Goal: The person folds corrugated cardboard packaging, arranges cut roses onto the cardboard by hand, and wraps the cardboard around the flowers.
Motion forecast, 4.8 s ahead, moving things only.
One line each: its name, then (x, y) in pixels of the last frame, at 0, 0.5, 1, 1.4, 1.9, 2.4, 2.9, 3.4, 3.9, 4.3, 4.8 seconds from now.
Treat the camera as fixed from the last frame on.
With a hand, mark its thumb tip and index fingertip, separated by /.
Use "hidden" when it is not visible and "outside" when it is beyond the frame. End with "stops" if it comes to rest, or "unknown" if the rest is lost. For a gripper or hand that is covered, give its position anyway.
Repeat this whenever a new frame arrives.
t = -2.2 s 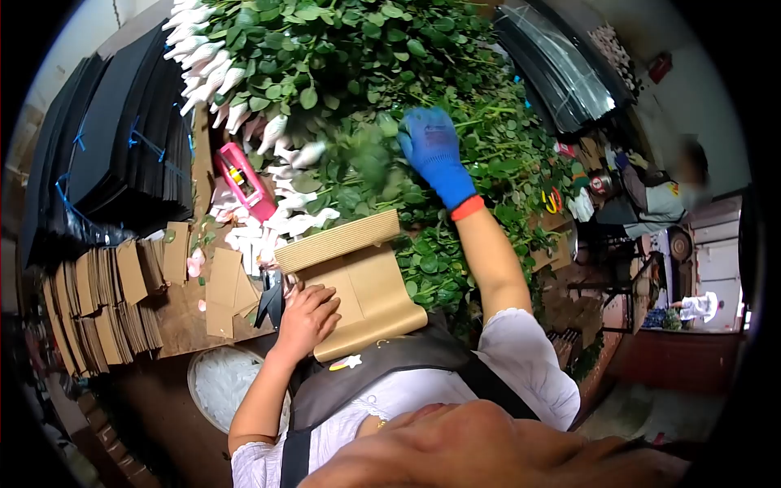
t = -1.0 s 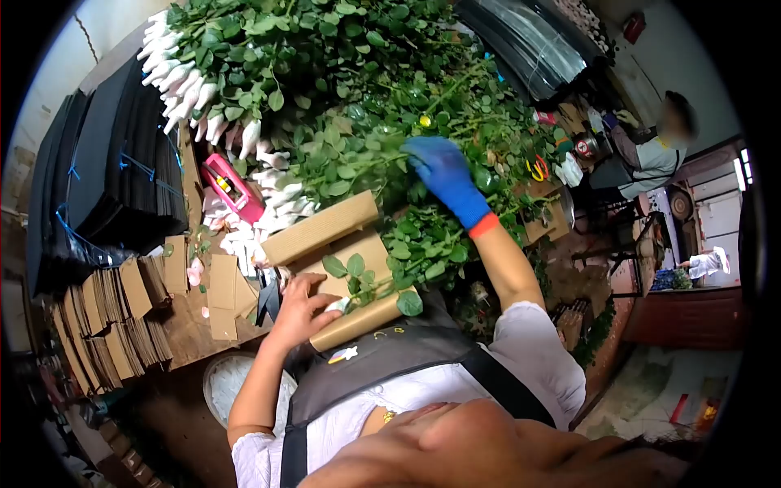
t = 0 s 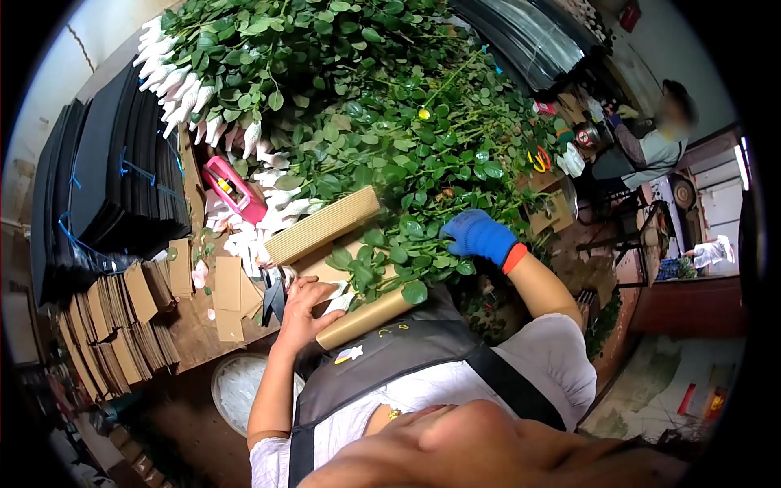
long-stemmed rose: hidden (382, 150) (381, 234) (409, 239) (399, 241) stops
long-stemmed rose: hidden (378, 168) (381, 171) (379, 175) (362, 156) (364, 171) (364, 171) hidden hidden hidden hidden
long-stemmed rose: hidden hidden hidden hidden hidden (381, 145) (387, 142) (391, 81) (422, 206) (421, 223) (408, 226)
white bud net sleeve: hidden hidden (282, 335) (329, 276) stops
left hand: (341, 314)/(334, 287) (335, 300)/(336, 289) (329, 296)/(320, 276) (337, 298)/(322, 265) (336, 297)/(329, 275) (336, 297)/(328, 275) (336, 297)/(328, 276) (333, 285)/(326, 281) (325, 280)/(323, 271) (330, 285)/(308, 255) (329, 284)/(310, 261)
right hand: (451, 245)/(446, 239) (414, 145)/(405, 132) (418, 220)/(404, 212) (434, 241)/(432, 233) (378, 157)/(373, 138) (412, 160)/(404, 151) (395, 148)/(394, 138) (413, 88)/(403, 70) (469, 201)/(440, 182) (437, 211)/(425, 206) (432, 219)/(434, 211)

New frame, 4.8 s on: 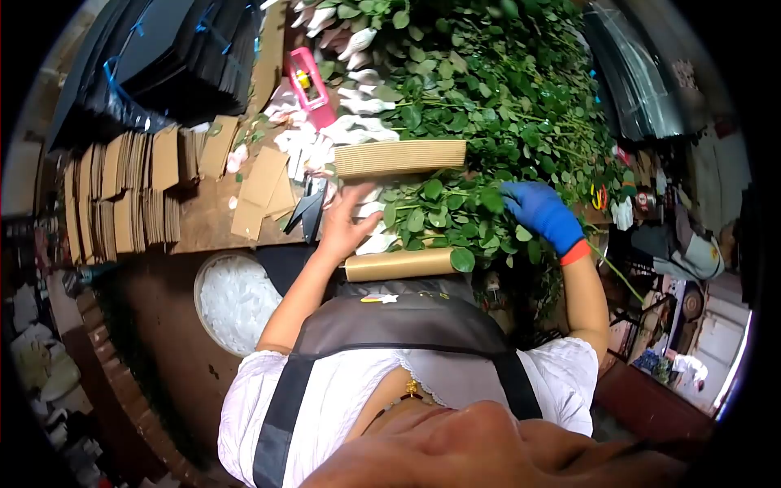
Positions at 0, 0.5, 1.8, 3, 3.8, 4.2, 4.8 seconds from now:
long-stemmed rose: (464, 242) (464, 242) (464, 242) (464, 242) (464, 242) (464, 242) (446, 240)
long-stemmed rose: (476, 195) (463, 197) (464, 175) (458, 174) (447, 186) stops
white bud net sleeve: (370, 210) (372, 196) (373, 181) (306, 193) hidden hidden hidden
white bud net sleeve: (375, 209) (375, 209) (375, 209) (375, 209) (343, 233) (336, 240) (300, 272)
white bud net sleeve: (373, 224) (373, 224) (373, 224) (373, 224) (369, 226) (337, 247) (307, 276)
white bud net sleeve: (376, 243) (376, 243) (376, 243) (376, 243) (376, 243) (376, 242) (322, 241)
left hand: (378, 217)/(370, 186) (377, 217)/(369, 188) (378, 213)/(362, 191) (316, 201)/(315, 207) (354, 229)/(349, 233) (358, 249)/(342, 244) (302, 241)/(306, 253)
right hand: (503, 200)/(506, 194) (484, 139)/(479, 125) (401, 190)/(413, 184) (397, 203)/(408, 185) (394, 222)/(406, 191) (391, 236)/(391, 213) (395, 243)/(399, 235)

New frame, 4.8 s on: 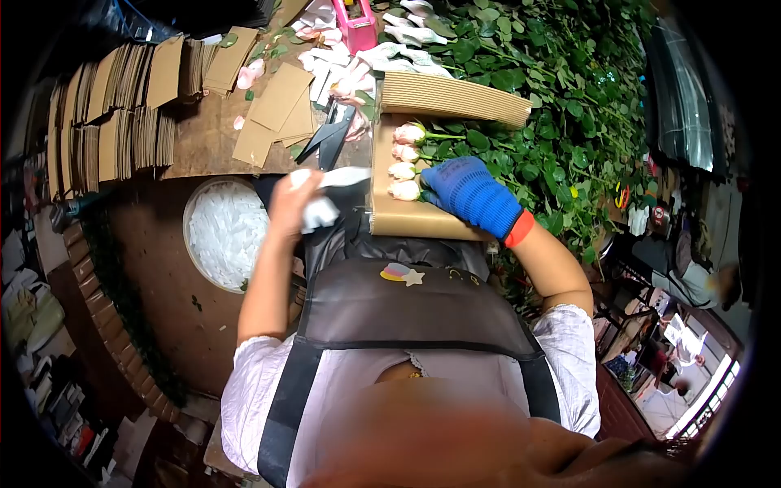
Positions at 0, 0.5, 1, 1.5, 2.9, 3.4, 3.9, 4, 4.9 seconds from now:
corrugated cardboard wrapper: (439, 161) (439, 161) (439, 161) (439, 161) (439, 161) (442, 164) (445, 186) (450, 181) (438, 171)
long-stemmed rose: (492, 145) (492, 145) (492, 145) (492, 145) (491, 153) (509, 159) hidden hidden hidden
left hand: (321, 175)/(323, 189) (376, 186)/(351, 145) (404, 199)/(386, 134) (409, 179)/(396, 143) (406, 146)/(394, 131) (406, 140)/(396, 127) (400, 142)/(391, 123) (396, 144)/(391, 121) (431, 180)/(442, 137)
right hand: (428, 193)/(433, 185) (425, 190)/(430, 186) (423, 178)/(429, 170) (426, 164)/(431, 156) (426, 149)/(422, 132) (480, 257)/(489, 246) (536, 237)/(516, 203) (469, 196)/(466, 178) (308, 143)/(294, 133)

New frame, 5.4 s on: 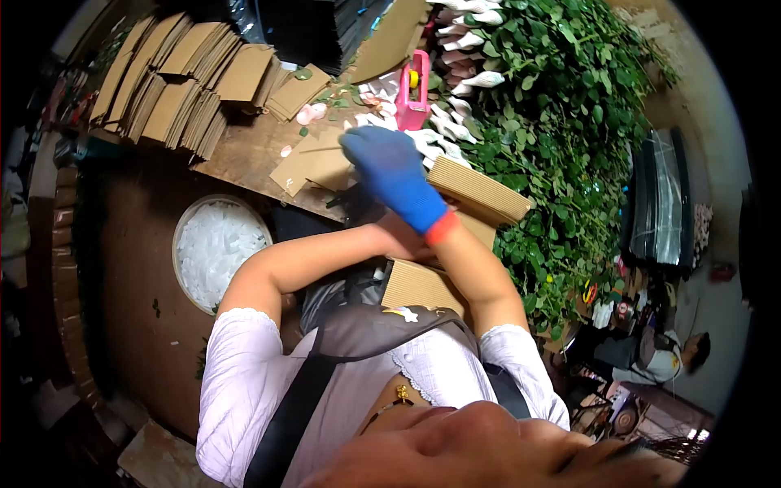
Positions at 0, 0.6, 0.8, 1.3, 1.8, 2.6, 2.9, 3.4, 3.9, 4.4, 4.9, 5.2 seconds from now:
small cardboard divider: (332, 156) (436, 233) (435, 232) (441, 220) stops
long-stemmed rose: hidden hidden hidden (533, 166) (495, 271) (486, 280) (486, 280) (486, 280) (486, 280) (486, 280) hidden hidden
long-stemmed rose: hidden hidden hidden hidden hidden (574, 212) (497, 270) (497, 266) (497, 266) (497, 266) hidden hidden
long-stemmed rose: hidden hidden hidden hidden hidden hidden hidden (543, 171) (515, 160) (533, 154) stops
long-stemmed rose: hidden hidden hidden hidden hidden hidden hidden hidden (566, 38) (566, 38) (528, 212) (515, 255)
left hand: (440, 248)/(456, 217) (411, 220)/(421, 206) (429, 243)/(438, 235) (423, 250)/(432, 242) (428, 265)/(447, 211) (417, 266)/(437, 242) (419, 264)/(438, 235) (426, 249)/(436, 238) (434, 244)/(434, 237) (428, 247)/(430, 239) (421, 242)/(428, 228) (425, 247)/(439, 189)
right hand: (357, 158)/(351, 147) (454, 231)/(457, 244) (451, 232)/(459, 235) (546, 176)/(549, 167) (526, 287)/(526, 275) (588, 249)/(592, 235) (521, 295)/(516, 280) (558, 184)/(560, 169) (528, 180)/(526, 171) (582, 47)/(579, 35) (553, 215)/(545, 199) (521, 264)/(527, 257)

